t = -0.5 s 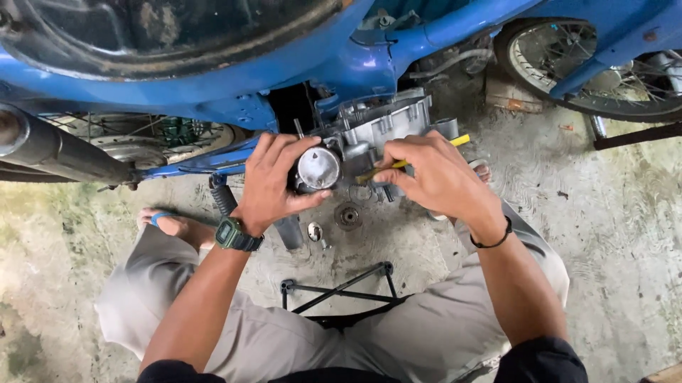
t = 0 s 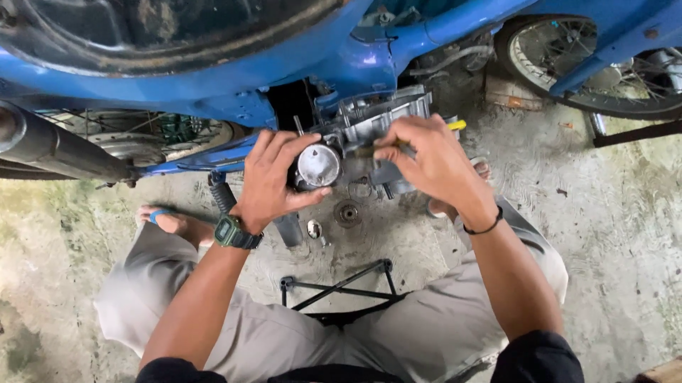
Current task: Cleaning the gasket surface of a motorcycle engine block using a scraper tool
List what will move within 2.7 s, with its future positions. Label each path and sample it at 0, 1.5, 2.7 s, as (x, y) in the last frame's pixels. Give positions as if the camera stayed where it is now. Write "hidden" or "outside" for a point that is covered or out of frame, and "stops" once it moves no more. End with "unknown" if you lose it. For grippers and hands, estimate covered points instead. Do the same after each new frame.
yellow-handled scraper brush: (407, 140) (407, 163) (383, 165)

